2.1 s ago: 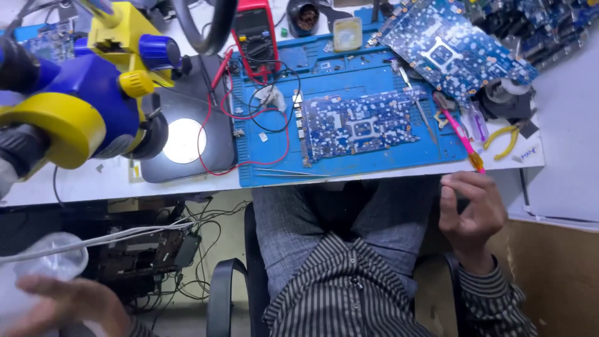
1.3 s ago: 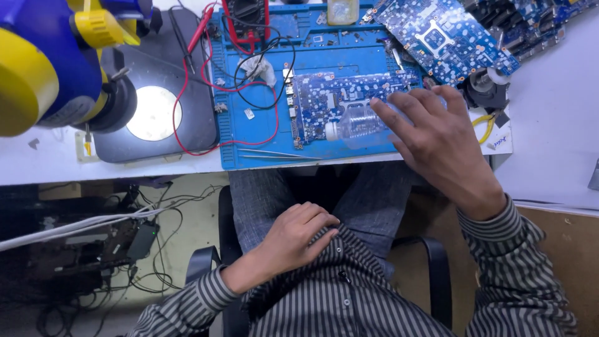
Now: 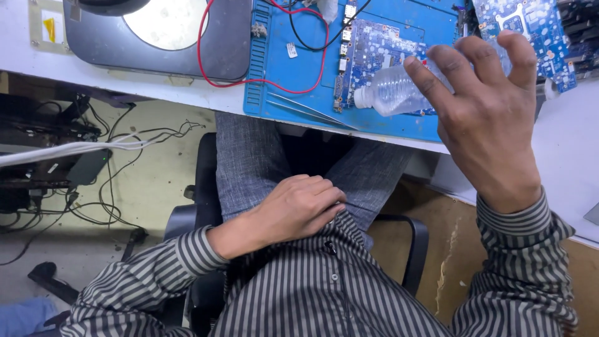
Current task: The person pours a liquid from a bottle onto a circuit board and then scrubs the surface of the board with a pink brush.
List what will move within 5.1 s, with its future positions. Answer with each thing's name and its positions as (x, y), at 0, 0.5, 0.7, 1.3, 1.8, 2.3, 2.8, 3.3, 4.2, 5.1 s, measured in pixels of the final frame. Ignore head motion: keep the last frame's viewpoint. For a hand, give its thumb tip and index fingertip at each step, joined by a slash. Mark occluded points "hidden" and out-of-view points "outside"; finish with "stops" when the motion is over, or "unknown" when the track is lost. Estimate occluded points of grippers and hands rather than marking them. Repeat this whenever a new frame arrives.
clear plastic bottle with white cap: (431, 82) (433, 76) (438, 75) (439, 75) (461, 87) (403, 185) (310, 239) outside outside outside
left hand: (343, 207)/(340, 200) (342, 206)/(338, 202) (342, 206)/(338, 202) (342, 207)/(339, 201) (343, 207)/(339, 201) (351, 213)/(353, 192) (334, 256)/(317, 220) outside outside (530, 245)/(555, 175)
right hand: (440, 60)/(416, 58) (449, 56)/(415, 57) (459, 57)/(423, 52) (456, 54)/(425, 51) (484, 84)/(454, 64) (376, 208)/(420, 171) (327, 220)/(353, 179) (339, 232)/(341, 223) outside outside/(520, 172)

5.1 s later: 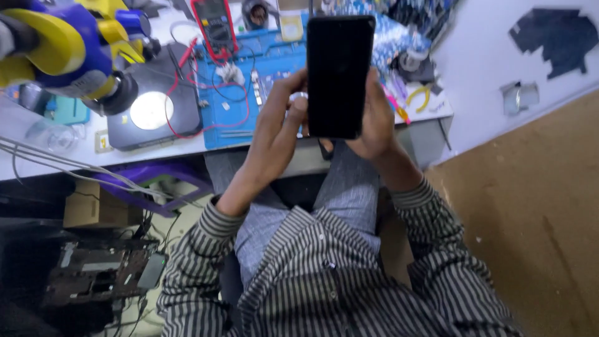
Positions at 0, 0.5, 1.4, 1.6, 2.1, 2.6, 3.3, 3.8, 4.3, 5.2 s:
black smartphone: (338, 77) (307, 98) (292, 113) (287, 118) (286, 117) (289, 108) (289, 108) (282, 114) stops
left hand: (299, 106)/(307, 75) (276, 90)/(287, 76) (256, 82)/(268, 85) (251, 79)/(266, 89) (264, 92)/(267, 83) (263, 96)/(268, 75) (265, 97)/(268, 80) (263, 89)/(261, 79) (265, 89)/(264, 84) (260, 89)/(267, 82)
right hand: (380, 76)/(308, 86) (339, 90)/(280, 98) (321, 101)/(270, 110) (315, 104)/(266, 119) (313, 106)/(268, 109) (306, 126)/(275, 106) (302, 138)/(278, 107) (297, 144)/(274, 114) (294, 145)/(274, 113) (297, 136)/(272, 116)

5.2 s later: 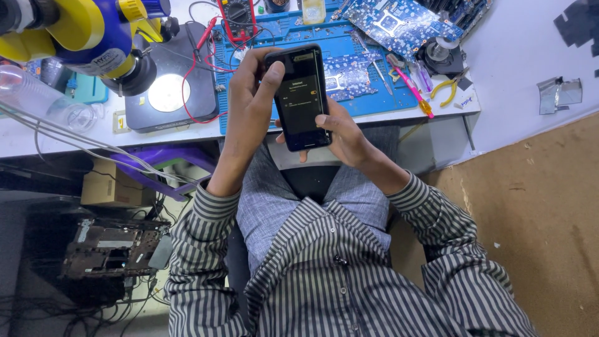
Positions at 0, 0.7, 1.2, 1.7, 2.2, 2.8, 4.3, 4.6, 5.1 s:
black smartphone: (299, 98) (305, 95) (316, 82) (337, 6) outside outside outside outside outside
left hand: (278, 66)/(285, 59) (290, 91)/(286, 38) (299, 92)/(291, 42) (301, 125)/(304, 114) (321, 179)/(328, 174) (318, 170)/(323, 158) (306, 165)/(308, 153) (304, 164)/(306, 153) (302, 163)/(303, 152)
right hand: (314, 118)/(289, 96) (319, 114)/(294, 94) (331, 101)/(312, 82) (353, 18)/outside outside outside outside outside outside

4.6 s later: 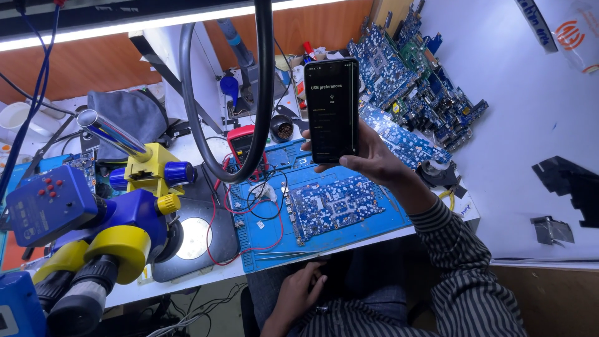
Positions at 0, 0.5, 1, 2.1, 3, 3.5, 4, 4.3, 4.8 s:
black smartphone: (333, 111) (333, 119) (320, 122) (334, 129) (354, 75) hidden hidden hidden hidden
left hand: (325, 278)/(324, 265) (322, 278)/(321, 264) (324, 280)/(324, 265) (317, 287)/(319, 269) (318, 286)/(320, 269) (317, 285)/(317, 270) (310, 285)/(314, 272) (270, 314)/(273, 306) outside
right hand: (341, 160)/(322, 115) (336, 173)/(321, 124) (319, 175)/(308, 126) (358, 141)/(319, 125) (397, 64)/(332, 67) unknown

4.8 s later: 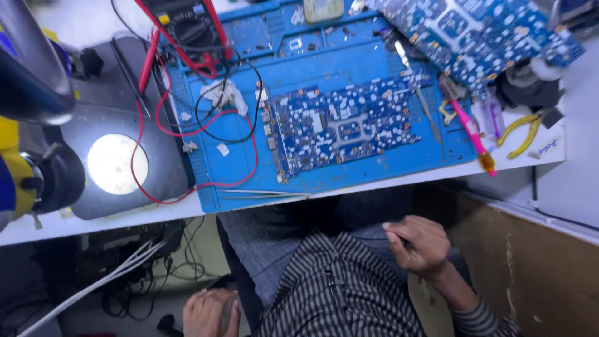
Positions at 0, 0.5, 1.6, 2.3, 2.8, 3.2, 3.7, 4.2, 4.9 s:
clear plastic bottle with white cap: hidden hidden hidden (383, 219) (406, 120) (368, 118) (339, 130) (335, 131) (331, 131)
right hand: (390, 233)/(387, 228) (335, 238)/(332, 233) (312, 272)/(296, 272) (402, 230)/(364, 196) (403, 144)/(422, 84) (353, 145)/(380, 82) (329, 158)/(338, 100) (324, 158)/(336, 100) (319, 156)/(333, 102)

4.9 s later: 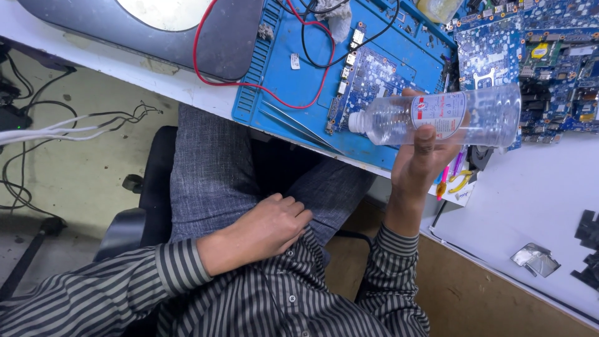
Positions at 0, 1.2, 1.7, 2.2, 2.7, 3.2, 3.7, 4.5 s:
clear plastic bottle with white cap: (440, 118) (455, 121) (395, 227) (332, 228) (328, 231) (325, 228) stops
left hand: (303, 232)/(303, 220) (302, 225)/(298, 225) (327, 254)/(336, 210) (328, 251)/(349, 221) (336, 256)/(341, 222) (335, 252)/(339, 219) stops
right hand: (432, 132)/(442, 96) (442, 135)/(478, 103) (424, 241)/(383, 201) (346, 222)/(307, 223) (340, 221)/(294, 223) (337, 217)/(292, 222) (335, 214)/(294, 217) (335, 212)/(294, 221)

